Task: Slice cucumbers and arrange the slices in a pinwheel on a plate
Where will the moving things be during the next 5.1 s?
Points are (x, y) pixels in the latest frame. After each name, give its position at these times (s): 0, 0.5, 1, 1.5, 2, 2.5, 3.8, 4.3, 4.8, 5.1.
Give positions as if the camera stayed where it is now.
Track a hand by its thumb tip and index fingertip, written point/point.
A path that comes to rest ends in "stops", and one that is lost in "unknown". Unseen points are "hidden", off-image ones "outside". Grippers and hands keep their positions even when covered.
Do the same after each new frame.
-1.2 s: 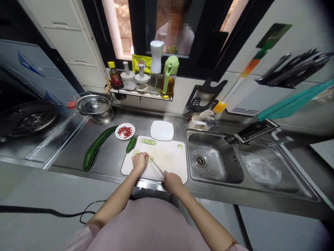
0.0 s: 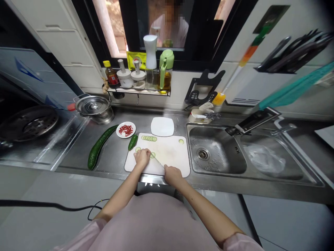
kitchen knife: (161, 165) (162, 165) (165, 168) (161, 164) (172, 163) (172, 163) stops
cucumber slice: (152, 155) (152, 155) (152, 155) (152, 155) (153, 154) (153, 155) (135, 152) stops
left hand: (148, 153)/(150, 154) (148, 153)/(150, 153) (147, 153)/(150, 154) (148, 153)/(150, 153) (151, 155)/(150, 153) (150, 155)/(152, 153) (135, 150)/(135, 150) stops
right hand: (168, 172)/(165, 170) (170, 174)/(168, 172) (173, 177)/(171, 175) (168, 170)/(166, 169) (176, 169)/(177, 169) stops

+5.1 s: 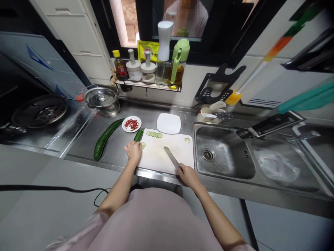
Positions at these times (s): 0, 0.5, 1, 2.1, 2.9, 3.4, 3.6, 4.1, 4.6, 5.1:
cucumber slice: (160, 135) (160, 135) (161, 136) (159, 149) stops
left hand: (140, 144)/(141, 145) (157, 139)/(156, 137) (160, 136)/(160, 134) (157, 147)/(158, 146) stops
right hand: (179, 168)/(179, 170) (182, 167)/(182, 169) (184, 168)/(184, 171) (179, 166)/(180, 168) (176, 168)/(176, 168) (177, 169)/(175, 168) (177, 168)/(175, 168) (174, 166)/(173, 165) stops

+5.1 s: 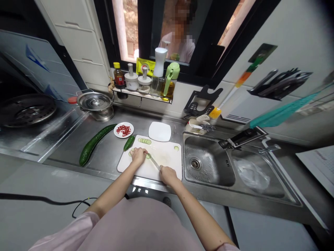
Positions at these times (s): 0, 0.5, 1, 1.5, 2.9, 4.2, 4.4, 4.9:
kitchen knife: (157, 165) (159, 167) (161, 170) (170, 162) stops
cucumber slice: (148, 155) (148, 155) (148, 155) (149, 155) (130, 155) stops
left hand: (145, 153)/(147, 154) (145, 153)/(147, 154) (145, 153)/(147, 154) (147, 155)/(147, 153) (128, 154)/(128, 153) (136, 149)/(137, 147) (145, 146)/(145, 143) (149, 141)/(149, 140)
right hand: (163, 171)/(161, 171) (163, 173)/(162, 172) (166, 176)/(164, 176) (173, 169)/(173, 169) stops

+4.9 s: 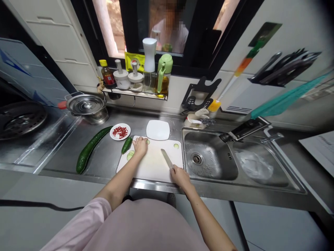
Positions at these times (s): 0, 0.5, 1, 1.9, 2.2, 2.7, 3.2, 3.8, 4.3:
kitchen knife: (170, 163) (169, 163) (169, 163) (163, 170) stops
cucumber slice: (148, 142) (147, 144) (149, 157) (149, 160) stops
left hand: (147, 142)/(148, 140) (145, 143)/(147, 142) (148, 157)/(150, 159) (147, 158)/(146, 159) stops
right hand: (172, 169)/(173, 170) (172, 169)/(173, 170) (172, 169)/(173, 170) (167, 175)/(168, 176) stops

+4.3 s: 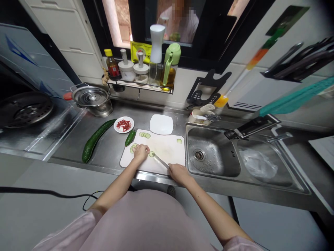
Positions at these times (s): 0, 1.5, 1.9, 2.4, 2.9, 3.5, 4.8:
kitchen knife: (164, 164) (164, 164) (165, 165) (166, 166) (167, 168) (172, 156) (173, 152)
cucumber slice: (152, 154) (152, 154) (152, 154) (152, 154) (152, 154) (152, 154) (136, 152)
left hand: (148, 151)/(149, 152) (148, 151)/(148, 152) (148, 151)/(148, 152) (148, 151)/(148, 152) (148, 151)/(148, 152) (149, 151)/(149, 152) (134, 152)/(134, 150)
right hand: (170, 169)/(170, 169) (169, 169)/(169, 169) (171, 171)/(170, 171) (171, 172)/(171, 172) (173, 174)/(173, 173) (175, 163)/(176, 163) (176, 160)/(177, 160)

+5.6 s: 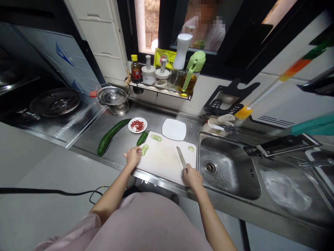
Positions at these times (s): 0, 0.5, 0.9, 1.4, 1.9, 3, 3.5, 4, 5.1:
kitchen knife: (183, 160) (183, 161) (183, 161) (183, 162) (183, 162) (176, 168) (175, 169) (174, 168) (172, 164)
cucumber slice: (159, 139) (159, 139) (159, 139) (160, 140) (164, 148) (164, 153) stops
left hand: (140, 152)/(141, 150) (145, 146)/(145, 142) (155, 143)/(155, 139) (159, 140)/(160, 138) (162, 146)/(163, 145) (161, 150)/(162, 149) stops
right hand: (187, 170)/(186, 168) (186, 169)/(186, 168) (186, 170)/(186, 169) (187, 170)/(186, 169) (187, 170)/(186, 169) (180, 174)/(180, 175) (179, 175)/(179, 176) (180, 176)/(178, 174) (178, 172)/(176, 171)

